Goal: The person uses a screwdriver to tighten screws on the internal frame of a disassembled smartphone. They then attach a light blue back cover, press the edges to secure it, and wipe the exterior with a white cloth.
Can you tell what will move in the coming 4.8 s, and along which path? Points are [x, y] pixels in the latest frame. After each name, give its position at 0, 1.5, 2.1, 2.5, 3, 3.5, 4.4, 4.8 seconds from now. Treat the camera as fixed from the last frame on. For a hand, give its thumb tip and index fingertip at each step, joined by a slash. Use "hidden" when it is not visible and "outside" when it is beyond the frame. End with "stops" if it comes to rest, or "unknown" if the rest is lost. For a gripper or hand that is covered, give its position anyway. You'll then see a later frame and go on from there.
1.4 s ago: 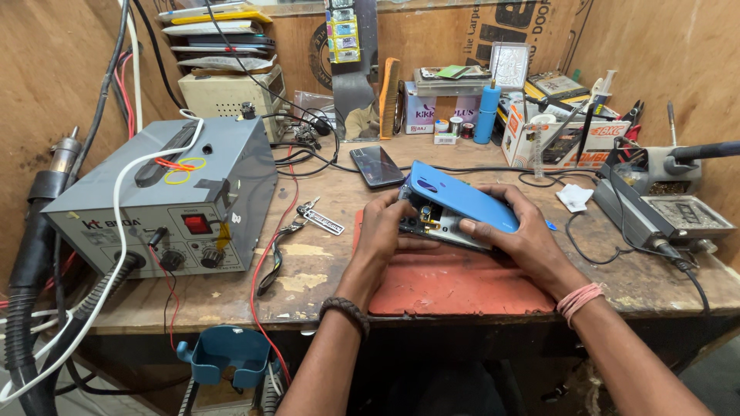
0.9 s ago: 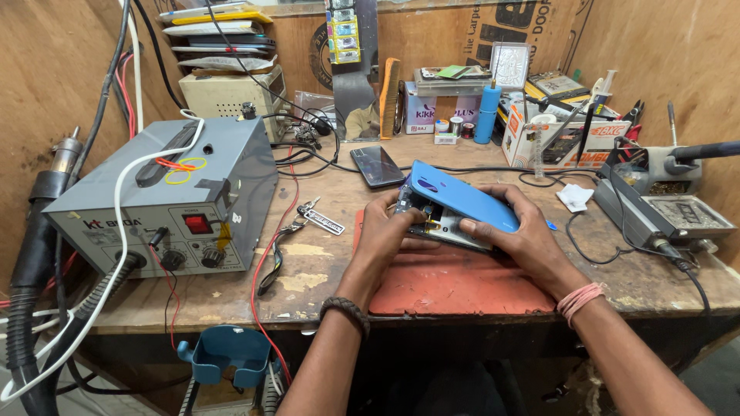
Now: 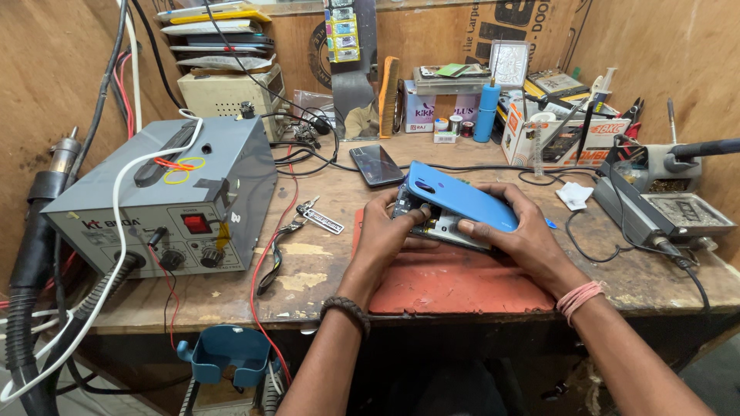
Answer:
light blue phone back cover: [461, 198] [461, 198] [461, 198] [455, 206] [450, 213] [448, 211] [443, 203] [437, 207]
left hand: [426, 208]/[422, 194] [423, 204]/[426, 195] [421, 206]/[425, 197] [378, 175]/[414, 189] [392, 183]/[421, 196] [399, 189]/[415, 196] [401, 183]/[401, 182] [404, 185]/[401, 183]
right hand: [465, 228]/[477, 195] [466, 229]/[477, 194] [464, 229]/[476, 195] [457, 245]/[477, 192] [448, 253]/[474, 191] [445, 254]/[474, 193] [491, 205]/[482, 200] [494, 200]/[474, 208]

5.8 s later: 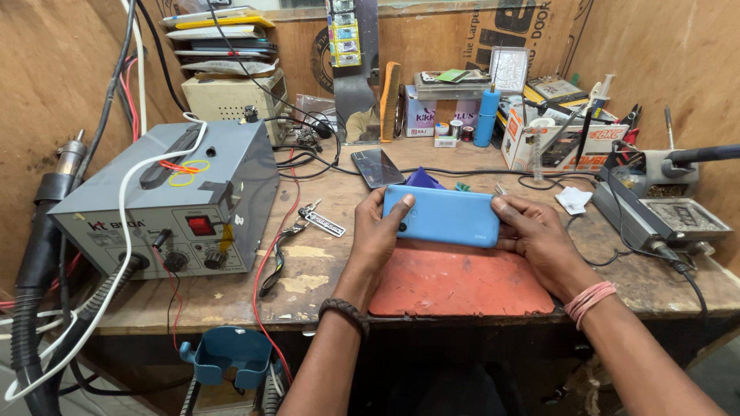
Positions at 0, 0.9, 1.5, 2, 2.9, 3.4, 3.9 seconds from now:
light blue phone back cover: [443, 216] [448, 208] [464, 205] [458, 199] [456, 196] [442, 196] [422, 195]
smartphone body with black screen: hidden hidden [462, 214] [456, 213] [456, 212] [442, 212] [423, 214]
left hand: [412, 197]/[406, 190] [401, 194]/[415, 192] [420, 216]/[414, 204] [408, 200]/[411, 191] stops
right hand: [497, 203]/[481, 209] [475, 233]/[472, 200] [482, 218]/[493, 208] [484, 214]/[488, 191] [488, 208]/[482, 189] [460, 219]/[458, 190] [430, 204]/[429, 189]

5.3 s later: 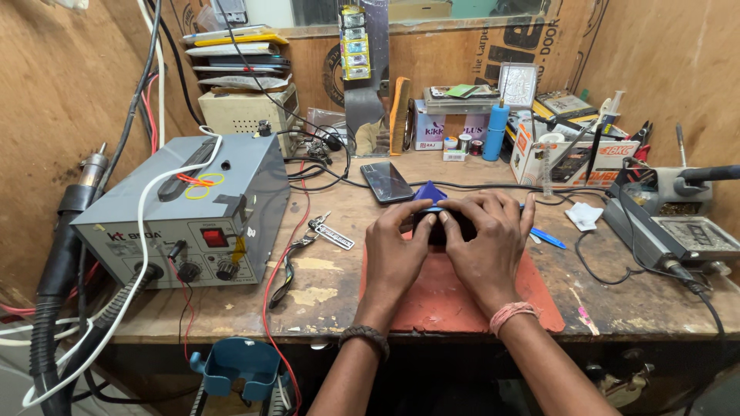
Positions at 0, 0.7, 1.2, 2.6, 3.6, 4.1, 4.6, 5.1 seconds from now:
right hand: [442, 216]/[443, 206] [447, 218]/[450, 200] [445, 218]/[447, 206] [455, 216]/[458, 195] [447, 219]/[449, 206] [457, 217]/[458, 200] [452, 222]/[455, 209] [449, 222]/[450, 207]

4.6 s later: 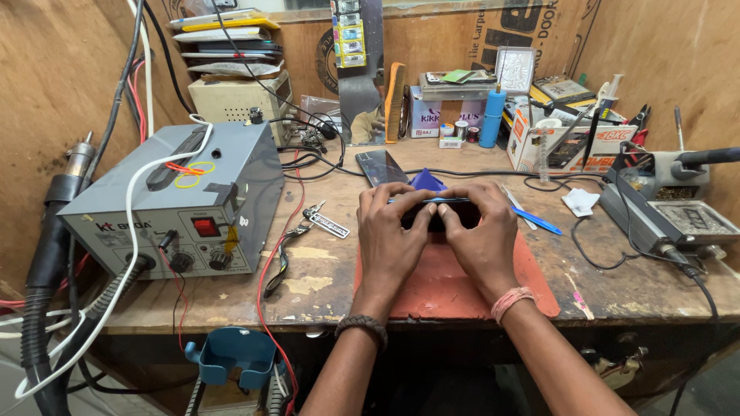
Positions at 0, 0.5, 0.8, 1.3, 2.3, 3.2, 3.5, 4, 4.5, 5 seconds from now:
light blue phone back cover: [438, 200] [437, 201] [437, 196] [440, 200] [440, 185] [438, 188] [432, 177] [439, 185] stops
smartphone body with black screen: [436, 220] [437, 220] [436, 216] [441, 219] [436, 204] [440, 203] [431, 193] [439, 196] stops
left hand: [430, 207]/[427, 193] [432, 206]/[428, 196] [421, 205]/[419, 193] [434, 202]/[435, 193] [430, 198]/[434, 174] [430, 201]/[435, 173] [391, 191]/[391, 158] [428, 197]/[433, 169] [427, 194]/[434, 175] [424, 194]/[427, 173]
right hand: [446, 207]/[448, 193] [442, 208]/[443, 192] [453, 204]/[453, 186] [445, 203]/[446, 192] [441, 199]/[446, 179] [440, 206]/[446, 185] [456, 196]/[467, 175] [445, 202]/[446, 177] [440, 198]/[444, 178] [445, 203]/[447, 182]

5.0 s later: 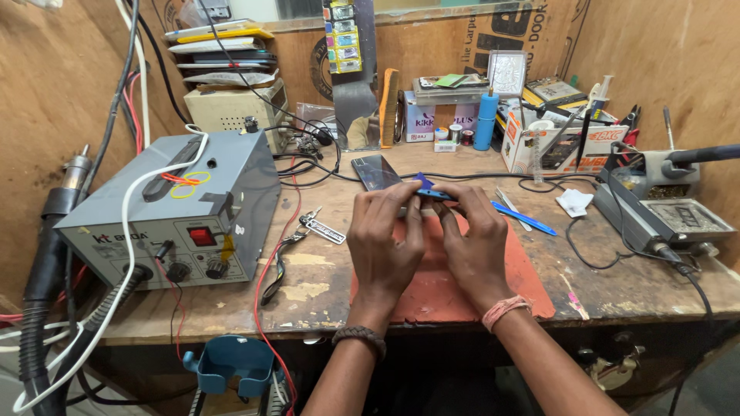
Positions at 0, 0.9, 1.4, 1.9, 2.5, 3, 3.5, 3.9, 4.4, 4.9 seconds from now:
light blue phone back cover: [431, 193] [429, 192] [423, 199] [427, 208] [416, 204] [419, 204] [428, 204] stops
smartphone body with black screen: [429, 203] [427, 205] [423, 206] [421, 220] [419, 221] [418, 220] [422, 219] [424, 219] stops
left hand: [416, 197]/[418, 177] [416, 200]/[418, 179] [389, 215]/[368, 202] [393, 231]/[358, 203] [406, 209]/[408, 195] [408, 207]/[411, 195] [406, 210]/[410, 197] [415, 208]/[416, 196] [416, 208]/[417, 197] [415, 205]/[419, 190]
right hand: [438, 207]/[439, 186] [435, 203]/[439, 180] [437, 209]/[424, 188] [433, 220]/[429, 197] [421, 213]/[421, 199] [423, 210]/[422, 197] [425, 212]/[428, 197] [430, 211]/[429, 199] [431, 211]/[439, 197] [438, 209]/[437, 193]

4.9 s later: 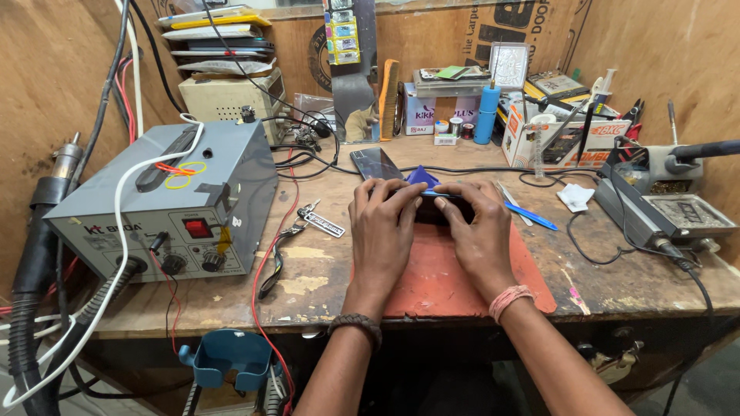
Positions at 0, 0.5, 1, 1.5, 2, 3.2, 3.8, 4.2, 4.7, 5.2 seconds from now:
light blue phone back cover: [432, 194] [434, 194] [428, 188] [427, 181] [439, 187] [434, 188] [429, 180] [423, 199] [432, 201] [424, 191]
smartphone body with black screen: [429, 209] [429, 208] [429, 205] [427, 195] [439, 197] [429, 198] [427, 196] [420, 212] [424, 216] [421, 206]
left hand: [418, 199]/[422, 183] [418, 199]/[420, 189] [409, 195]/[415, 178] [411, 194]/[414, 176] [428, 199]/[426, 171] [415, 196]/[425, 173] [399, 192]/[390, 181] [401, 208]/[404, 188] [416, 206]/[422, 193] [384, 228]/[380, 177]
right hand: [441, 203]/[440, 186] [442, 203]/[452, 183] [447, 196]/[444, 182] [442, 205]/[451, 193] [443, 197]/[445, 174] [432, 200]/[436, 175] [439, 194]/[445, 183] [425, 208]/[433, 196] [430, 208]/[435, 196] [439, 201]/[432, 183]

